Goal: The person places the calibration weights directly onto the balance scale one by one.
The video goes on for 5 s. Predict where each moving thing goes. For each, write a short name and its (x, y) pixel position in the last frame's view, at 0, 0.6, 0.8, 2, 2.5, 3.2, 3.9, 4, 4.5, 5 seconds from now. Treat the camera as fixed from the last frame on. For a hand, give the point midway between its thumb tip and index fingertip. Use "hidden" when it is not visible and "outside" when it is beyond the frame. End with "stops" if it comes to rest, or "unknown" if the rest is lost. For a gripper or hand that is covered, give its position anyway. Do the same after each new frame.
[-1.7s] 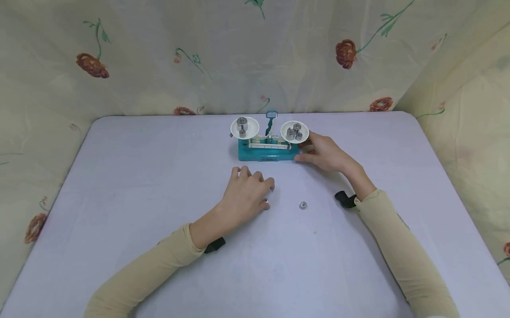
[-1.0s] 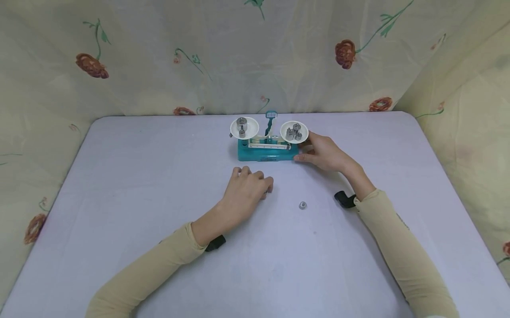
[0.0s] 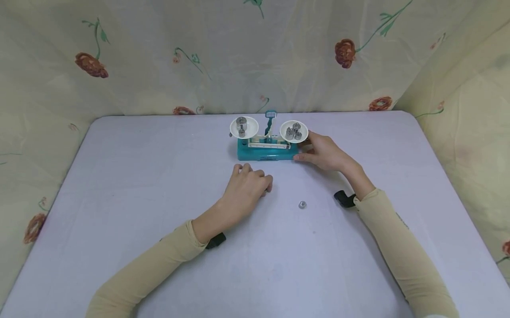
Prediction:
small metal calibration weight: hidden hidden (265, 180) (260, 149) (254, 139) (248, 130) hidden hidden hidden hidden
left hand: (272, 188) (274, 183) (273, 177) (267, 152) (263, 141) (259, 133) stops

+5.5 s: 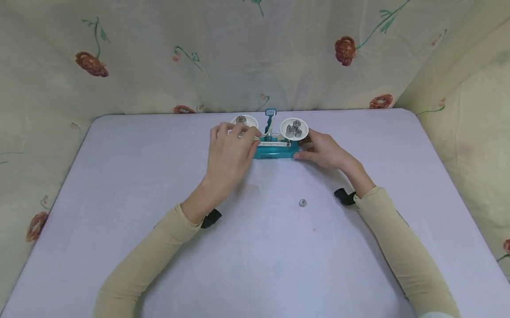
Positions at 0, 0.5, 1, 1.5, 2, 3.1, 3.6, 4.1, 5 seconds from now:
left hand: (265, 141) (274, 152) (286, 167) (295, 185) (301, 194) (305, 202) (297, 198) (292, 190) (272, 157)

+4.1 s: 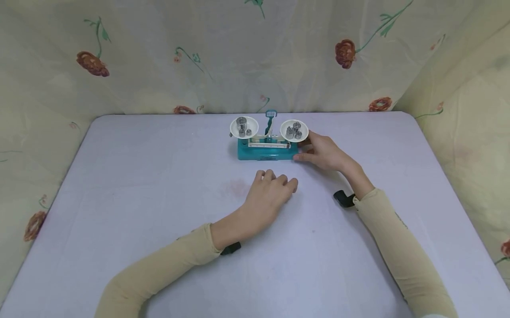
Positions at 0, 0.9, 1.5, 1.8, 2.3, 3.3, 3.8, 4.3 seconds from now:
small metal calibration weight: hidden hidden (261, 142) (258, 135) (253, 125) hidden hidden hidden
left hand: (292, 191) (272, 158) (267, 145) (264, 139) (260, 131) stops

